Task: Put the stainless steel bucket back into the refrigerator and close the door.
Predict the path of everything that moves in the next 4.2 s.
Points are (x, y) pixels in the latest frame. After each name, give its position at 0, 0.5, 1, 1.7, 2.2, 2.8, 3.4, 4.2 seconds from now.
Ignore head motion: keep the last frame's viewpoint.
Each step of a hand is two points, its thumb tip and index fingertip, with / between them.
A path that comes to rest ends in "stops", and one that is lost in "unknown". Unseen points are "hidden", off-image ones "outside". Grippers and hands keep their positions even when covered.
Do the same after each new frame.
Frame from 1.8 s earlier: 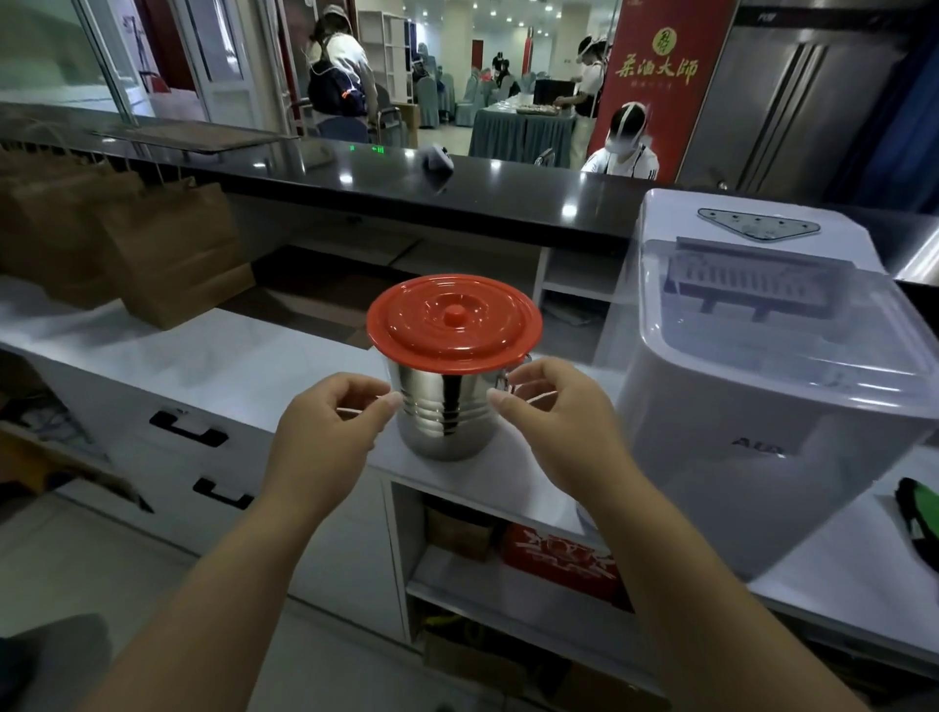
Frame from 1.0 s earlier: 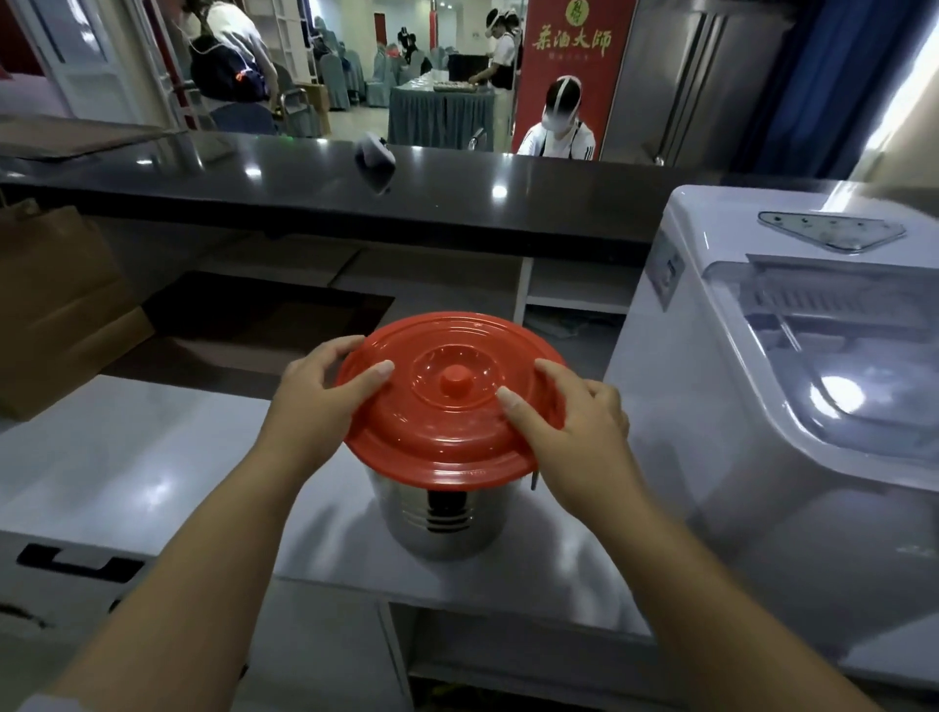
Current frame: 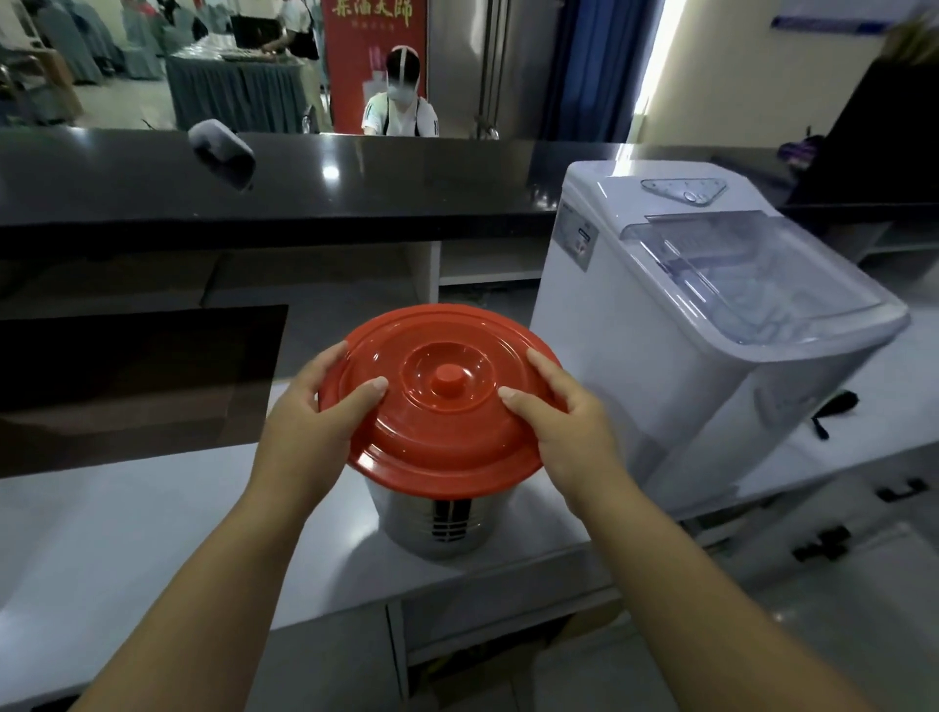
stainless steel bucket with red lid: (443, 424) (527, 502) (866, 673) outside outside outside outside outside
left hand: (380, 375)/(347, 335) (464, 450)/(422, 390) (845, 618)/(780, 536) outside outside outside outside outside
right hand: (502, 389)/(527, 344) (627, 468)/(643, 400) outside outside outside outside outside outside

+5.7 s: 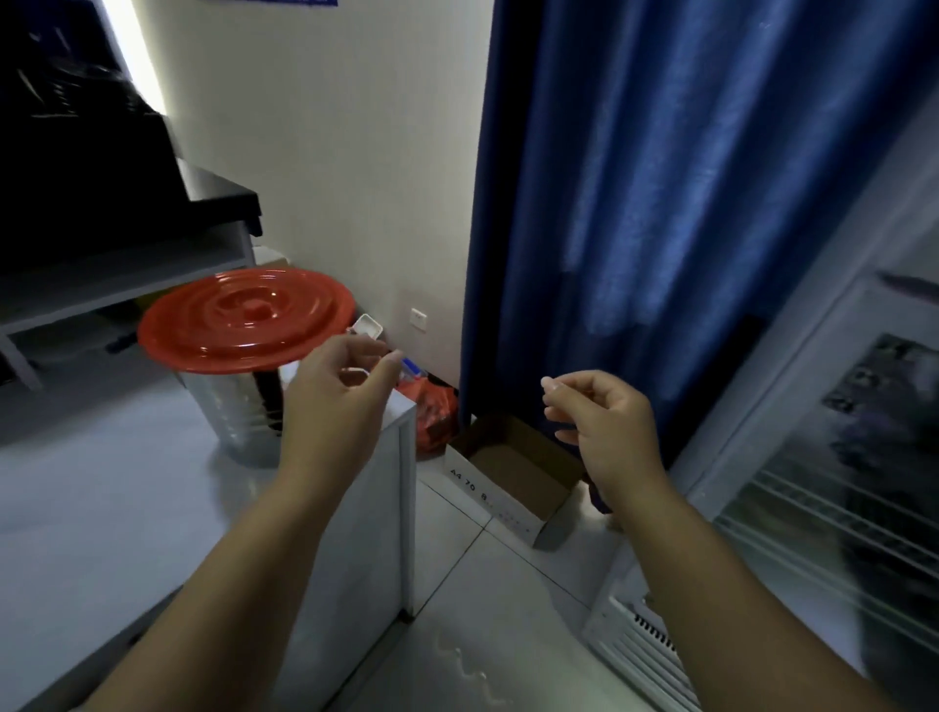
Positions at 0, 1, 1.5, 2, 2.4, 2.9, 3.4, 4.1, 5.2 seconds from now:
glass refrigerator door with white frame: (836, 521) (836, 521) outside outside outside outside outside outside hidden
left hand: (397, 351)/(394, 351) (836, 341)/(830, 347) (891, 280)/(875, 281) (880, 286)/(854, 295) (920, 345)/(880, 355) outside outside unknown
right hand: (549, 381)/(546, 392) (926, 380)/(929, 379) (874, 328)/(905, 298) (887, 328)/(910, 306) outside outside outside unknown

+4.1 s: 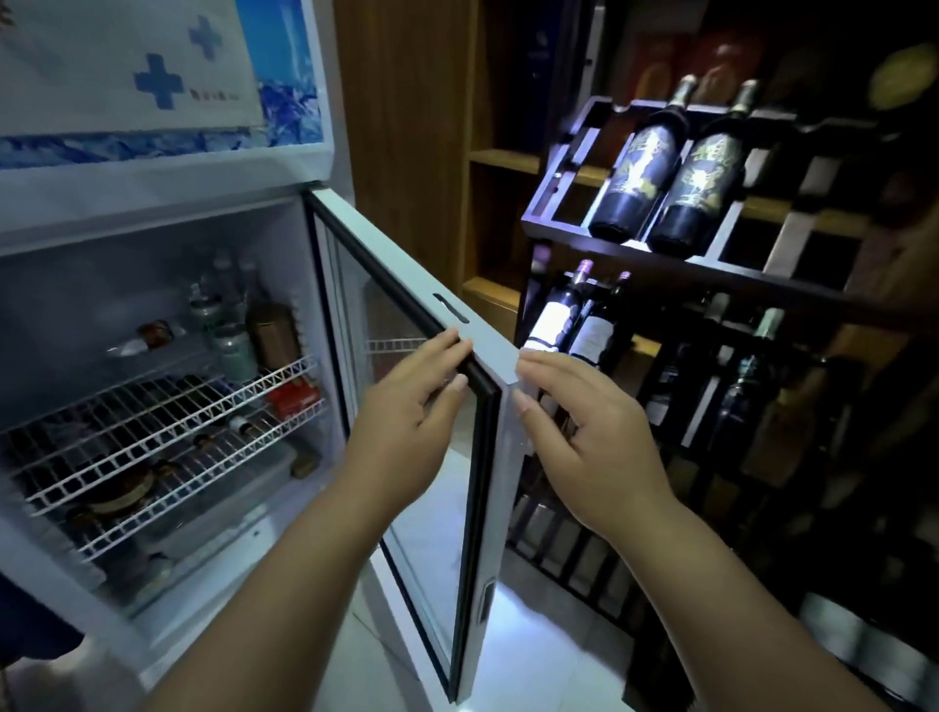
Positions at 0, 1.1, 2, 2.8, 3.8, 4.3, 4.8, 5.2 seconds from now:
glass refrigerator door with white frame: (411, 440) (494, 381) (429, 366) stops
left hand: (462, 378)/(472, 331) (595, 314)/(595, 273) (280, 483)/(285, 468) unknown
right hand: (521, 393)/(514, 363) (636, 309)/(638, 283) (353, 446)/(351, 452) unknown

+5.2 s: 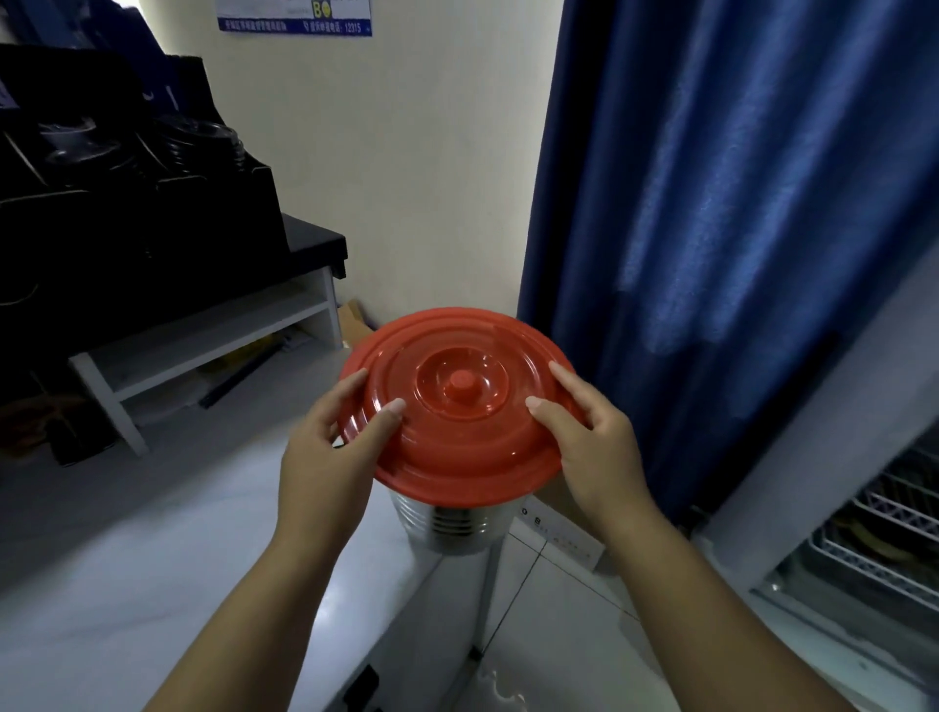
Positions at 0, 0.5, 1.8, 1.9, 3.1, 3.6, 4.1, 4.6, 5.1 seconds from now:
stainless steel bucket with red lid: (458, 429) (627, 542) outside outside outside outside outside stops
left hand: (404, 402)/(372, 363) (587, 498)/(552, 440) outside outside outside outside outside outside outside
right hand: (529, 399)/(546, 360) (728, 529)/(749, 485) outside outside outside outside outside outside outside

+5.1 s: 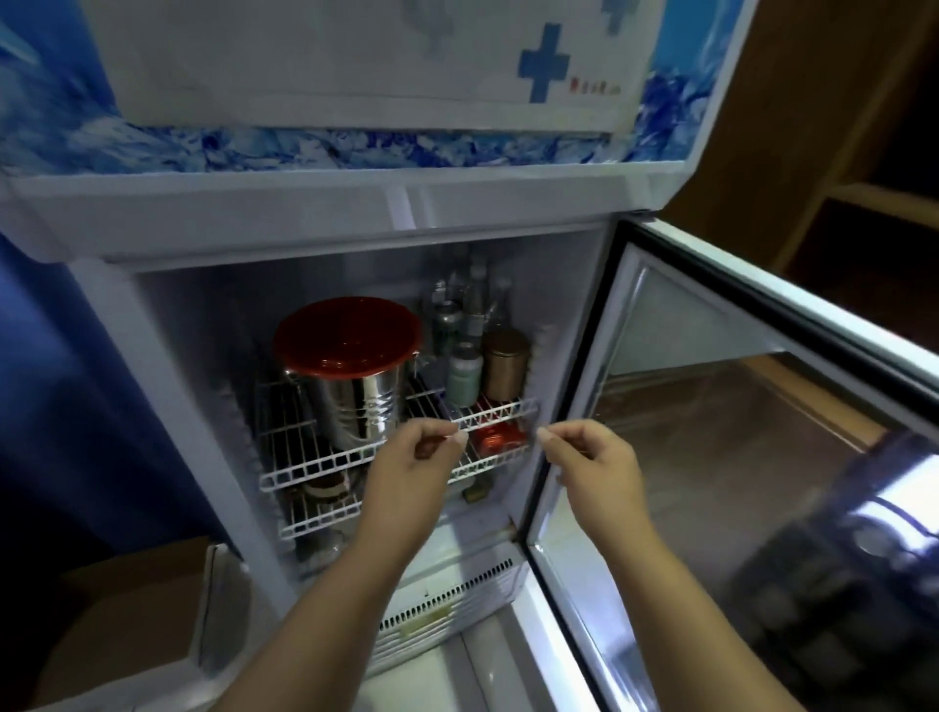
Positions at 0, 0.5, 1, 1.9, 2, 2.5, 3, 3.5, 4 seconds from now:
glass refrigerator door with white frame: (748, 492) (748, 492) (838, 602) outside outside outside (393, 549) (408, 454) (391, 413)
left hand: (461, 432)/(463, 432) (833, 420)/(843, 419) outside outside outside outside/(270, 693) (75, 534)/(63, 443) (40, 367)/(12, 328) (67, 297)/(76, 280)
right hand: (538, 432)/(541, 441) outside outside unknown

